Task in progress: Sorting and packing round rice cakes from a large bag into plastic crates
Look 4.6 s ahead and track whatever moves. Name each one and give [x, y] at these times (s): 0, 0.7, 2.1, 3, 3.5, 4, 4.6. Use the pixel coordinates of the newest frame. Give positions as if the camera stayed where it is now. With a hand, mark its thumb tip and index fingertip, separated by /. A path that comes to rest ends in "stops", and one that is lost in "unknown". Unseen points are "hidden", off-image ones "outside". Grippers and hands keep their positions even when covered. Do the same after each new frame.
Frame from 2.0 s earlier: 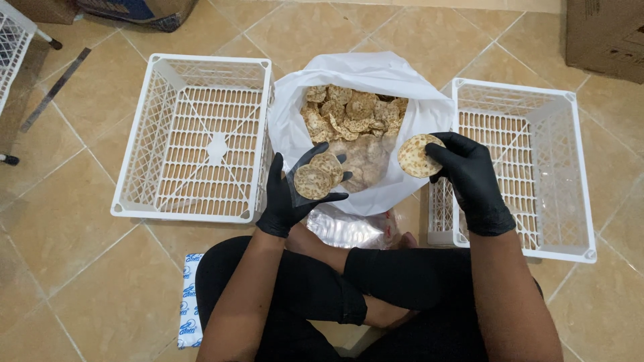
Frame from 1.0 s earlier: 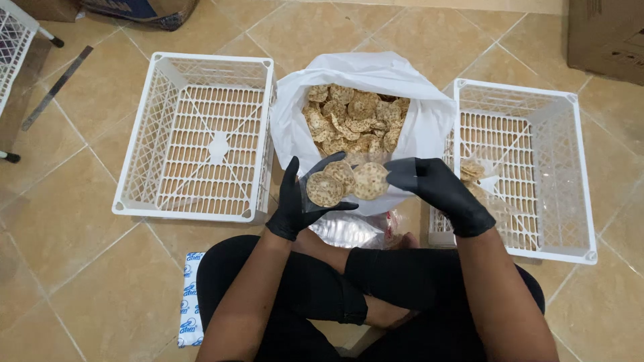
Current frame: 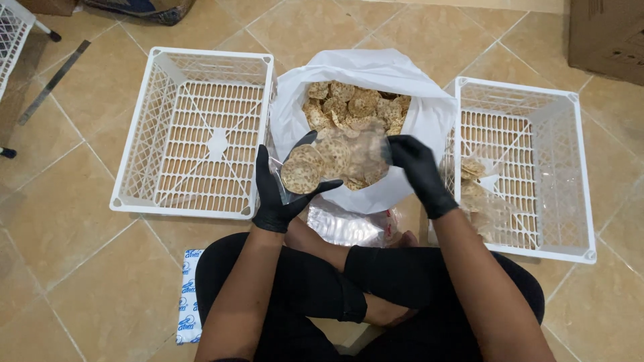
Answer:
clear plastic bag of rice cakes: [332, 161] [331, 149] [332, 164] [338, 172] [341, 171] [346, 177] [349, 182]
curled rice cake: hidden hidden [411, 156] [393, 168] [398, 165] [384, 170] [364, 179]
left hand: [259, 148]/[311, 135] [264, 138]/[312, 126] [261, 145]/[315, 134] [272, 145]/[331, 142] [271, 148]/[328, 140] [284, 152]/[338, 146] [290, 151]/[345, 147]
right hand: [388, 145]/[388, 138] [392, 159]/[408, 122] [421, 150]/[433, 138] [404, 165]/[406, 161] [406, 160]/[411, 169] [394, 167]/[403, 162] [379, 176]/[382, 167]

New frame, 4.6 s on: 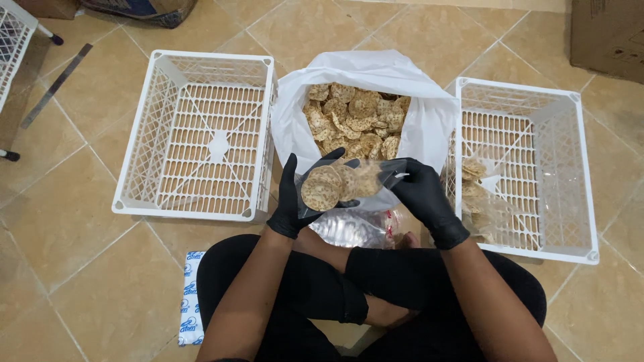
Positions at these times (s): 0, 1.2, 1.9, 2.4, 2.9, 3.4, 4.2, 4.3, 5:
clear plastic bag of rice cakes: [349, 183] [324, 163] [327, 159] [333, 175] [338, 177] [344, 183] [348, 190] [347, 190] [329, 168]
curled rice cake: [364, 180] [334, 159] [336, 156] hidden hidden hidden hidden hidden hidden
round rice cake: hidden hidden hidden [425, 146] [401, 171] [379, 179] [359, 189] [358, 188] [342, 162]
left hand: [289, 153]/[345, 149] [253, 144]/[309, 132] [258, 140]/[314, 127] [266, 148]/[324, 138] [275, 146]/[336, 140] [282, 151]/[341, 147] [284, 154]/[346, 152] [280, 154]/[342, 151] [258, 143]/[318, 129]
right hand: [379, 177]/[382, 168] [361, 173]/[368, 162] [344, 174]/[356, 171] [438, 147]/[443, 146] [411, 168]/[415, 166] [391, 177]/[401, 176] [382, 190]/[382, 180] [387, 179]/[383, 169] [340, 182]/[350, 172]

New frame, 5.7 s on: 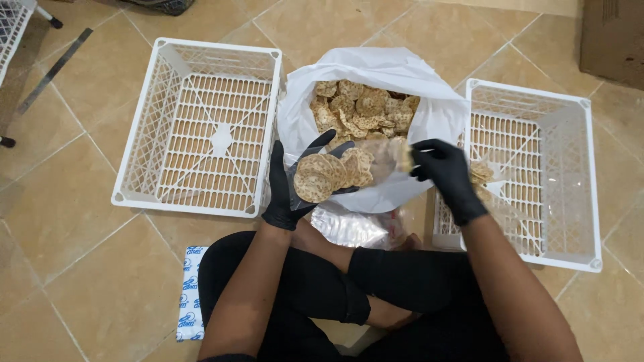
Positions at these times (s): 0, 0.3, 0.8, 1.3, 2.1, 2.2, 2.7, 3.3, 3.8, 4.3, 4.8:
clear plastic bag of rice cakes: [342, 170] [343, 179] [350, 184] [353, 187] [351, 182] [356, 187] [368, 184] [380, 188] [374, 179] [383, 199] [397, 198]
round rice cake: [357, 167] [359, 176] [363, 181] [365, 184] hidden hidden hidden hidden hidden hidden hidden
folded rice cake: [404, 156] [427, 169] [426, 184] [406, 188] [378, 175] [380, 178] hidden hidden hidden hidden hidden
left hand: [275, 139]/[335, 134] [279, 144]/[337, 138] [285, 145]/[346, 142] [289, 146]/[349, 145] [301, 139]/[363, 149] [300, 139]/[360, 149] [346, 204]/[351, 167] [367, 187]/[367, 176] [359, 177]/[361, 174] [372, 183]/[371, 169] [392, 177]/[393, 175]
right hand: [411, 153]/[414, 147] [434, 164]/[438, 153] [425, 171]/[425, 162] [415, 185]/[412, 166] [404, 190]/[414, 150] [410, 181]/[419, 143] [416, 162]/[402, 143] [408, 178]/[390, 168] [401, 193]/[401, 163] [401, 191]/[401, 191] [421, 200]/[423, 200]

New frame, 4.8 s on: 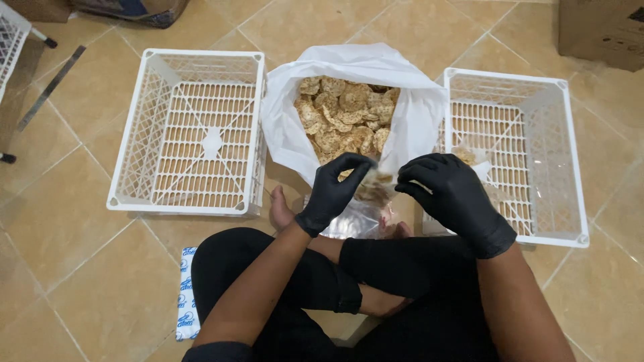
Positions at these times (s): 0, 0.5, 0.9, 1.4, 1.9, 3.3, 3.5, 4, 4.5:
clear plastic bag of rice cakes: [377, 184] [491, 167] [571, 137] [521, 110] [500, 137] [492, 134] [502, 131] [501, 130] [489, 152]
left hand: [372, 164]/[373, 162] [462, 132]/[467, 128] [516, 104]/[520, 91] [458, 164]/[460, 158] [471, 166]/[475, 152] [480, 199]/[485, 184] [483, 195]/[489, 183] [455, 162]/[481, 126] [446, 160]/[447, 157]
right hand: [400, 184]/[402, 184] [466, 189]/[494, 124] [558, 122]/[557, 108] [496, 112]/[503, 102] [465, 136]/[459, 135] [476, 116]/[454, 127] [479, 112]/[451, 132] [480, 124]/[458, 127] [504, 143]/[488, 147]

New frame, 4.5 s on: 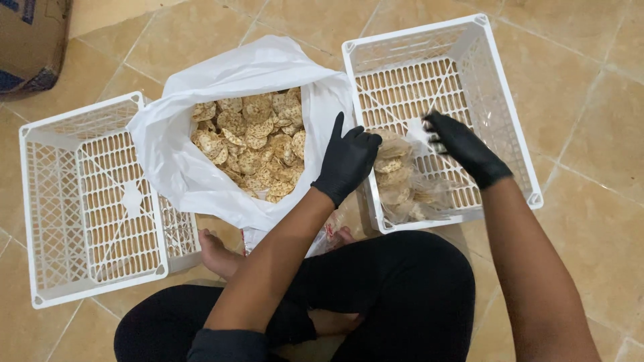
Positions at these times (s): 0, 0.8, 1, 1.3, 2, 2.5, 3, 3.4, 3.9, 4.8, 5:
clear plastic bag of rice cakes: [392, 144] [392, 137] [387, 122] stops
left hand: [376, 147]/[376, 144] [377, 152]/[390, 127] [387, 195]/[393, 163] [388, 170]/[387, 164] [383, 146]/[383, 142] [385, 150]/[384, 145] [386, 152]/[384, 148] [400, 152]/[396, 147] [343, 158]/[345, 147] [256, 216]/[254, 220] [257, 216]/[256, 220]
right hand: [429, 112]/[421, 117] [414, 178]/[413, 168] [420, 185]/[411, 173] [424, 186]/[414, 177] [396, 196]/[401, 190] [414, 201]/[407, 176] [434, 190]/[435, 190] [448, 121]/[438, 119] [436, 88]/[419, 90] [307, 230]/[313, 199] [314, 234]/[318, 208]

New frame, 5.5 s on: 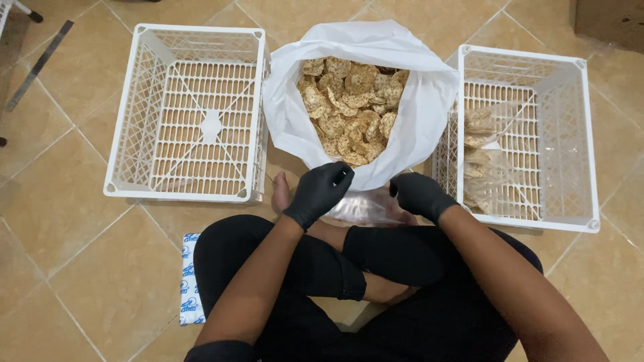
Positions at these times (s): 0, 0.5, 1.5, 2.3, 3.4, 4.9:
empty clear plastic bag: [364, 205] [371, 196] [362, 195] [337, 150] [350, 143] [357, 149]
left hand: [352, 174]/[349, 175] [383, 199]/[385, 176] [361, 171]/[362, 168] [333, 156]/[329, 155] [345, 155]/[338, 155] [348, 161]/[343, 159]
right hand: [395, 194]/[393, 195] [396, 185]/[387, 189] [369, 178]/[371, 171] [368, 125]/[371, 115] [371, 143]/[364, 120] [384, 128]/[384, 121]

